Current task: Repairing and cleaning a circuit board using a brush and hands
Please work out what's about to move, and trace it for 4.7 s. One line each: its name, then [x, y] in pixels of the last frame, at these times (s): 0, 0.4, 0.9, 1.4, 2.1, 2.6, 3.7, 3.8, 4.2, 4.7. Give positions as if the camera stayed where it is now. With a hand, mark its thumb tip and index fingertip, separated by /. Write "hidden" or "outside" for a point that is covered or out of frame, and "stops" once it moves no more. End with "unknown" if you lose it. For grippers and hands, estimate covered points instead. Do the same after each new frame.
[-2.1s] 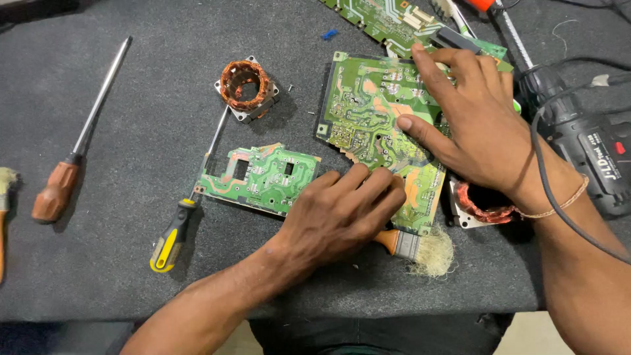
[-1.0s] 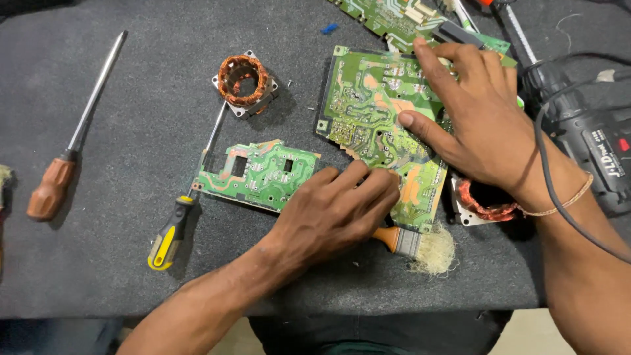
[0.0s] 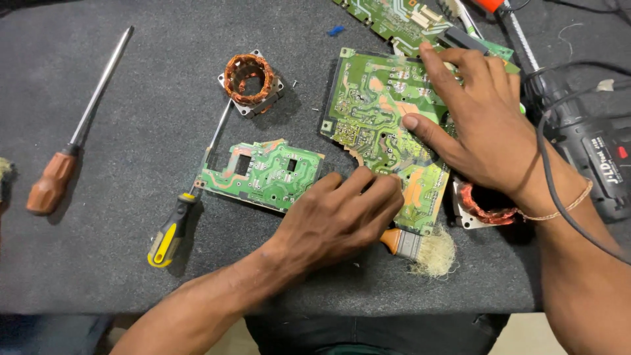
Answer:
left hand: [394, 190]/[382, 205] [395, 184]/[389, 189] [393, 184]/[387, 191] [392, 184]/[384, 195] [396, 189]/[384, 202] [391, 190]/[386, 198] [391, 197]/[385, 199] [394, 186]/[387, 198] [386, 176]/[382, 185] [339, 148]/[353, 142]

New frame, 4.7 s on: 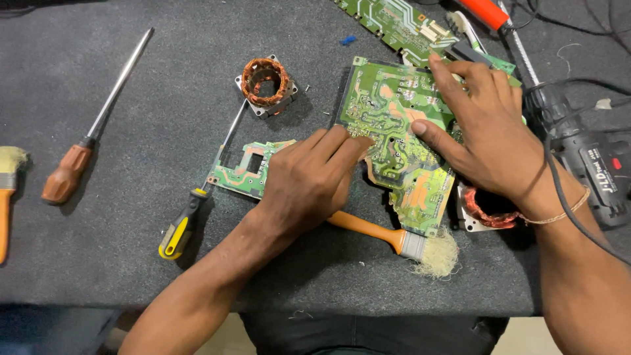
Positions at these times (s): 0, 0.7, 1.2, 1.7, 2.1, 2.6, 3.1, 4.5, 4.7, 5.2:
flat metal scraper blade with taped handle: hidden hidden [336, 115] [351, 140] [349, 142] [345, 141] [346, 141] hidden hidden hidden
left hand: [353, 148]/[367, 143] [383, 178]/[395, 176] [327, 122]/[336, 110] [356, 150]/[354, 128] [352, 149]/[349, 131] [348, 148]/[347, 131] [349, 148]/[348, 133] [364, 188]/[386, 182] [368, 181]/[394, 174] [407, 190]/[421, 178]

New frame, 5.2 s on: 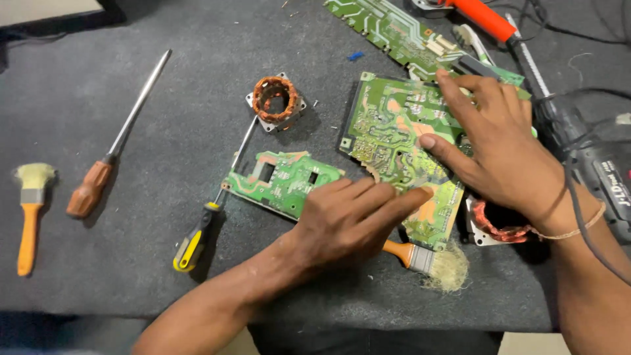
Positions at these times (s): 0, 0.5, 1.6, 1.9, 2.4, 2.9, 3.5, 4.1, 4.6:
left hand: [414, 203]/[428, 192] [399, 191]/[420, 183] [405, 198]/[401, 203] [401, 197]/[404, 194] [407, 196]/[398, 206] [409, 197]/[399, 207] [406, 193]/[394, 206] stops

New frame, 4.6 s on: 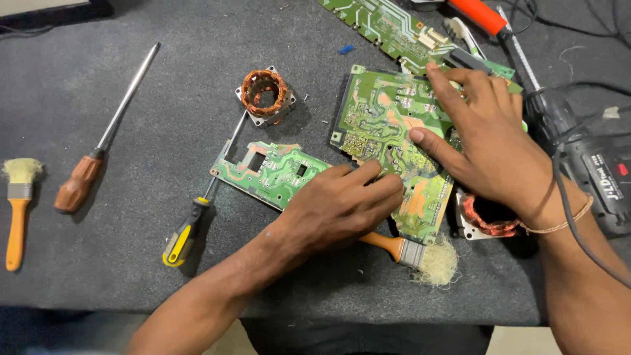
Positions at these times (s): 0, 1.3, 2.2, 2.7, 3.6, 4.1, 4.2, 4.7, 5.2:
left hand: [392, 189]/[383, 201] [396, 192]/[385, 205] [396, 191]/[388, 197] [392, 188]/[385, 202] [391, 193]/[387, 198] [393, 193]/[387, 197] [394, 196]/[388, 198] [396, 197]/[389, 199] [352, 147]/[370, 143]

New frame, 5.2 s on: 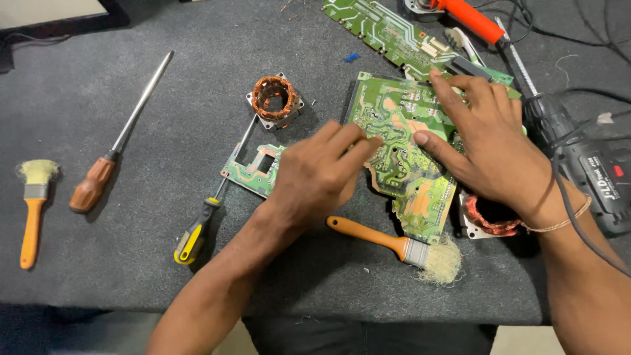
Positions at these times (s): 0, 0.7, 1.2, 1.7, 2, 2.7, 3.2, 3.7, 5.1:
flat metal scraper blade with taped handle: hidden [342, 121] [341, 125] [339, 128] [338, 130] [316, 146] hidden hidden [375, 176]
left hand: [359, 148]/[377, 144] [342, 124]/[336, 124] [347, 135]/[330, 138] [350, 137]/[330, 137] [355, 139]/[333, 126] [389, 208]/[422, 185] [354, 141]/[359, 121] [317, 148]/[321, 150] [381, 194]/[381, 190]

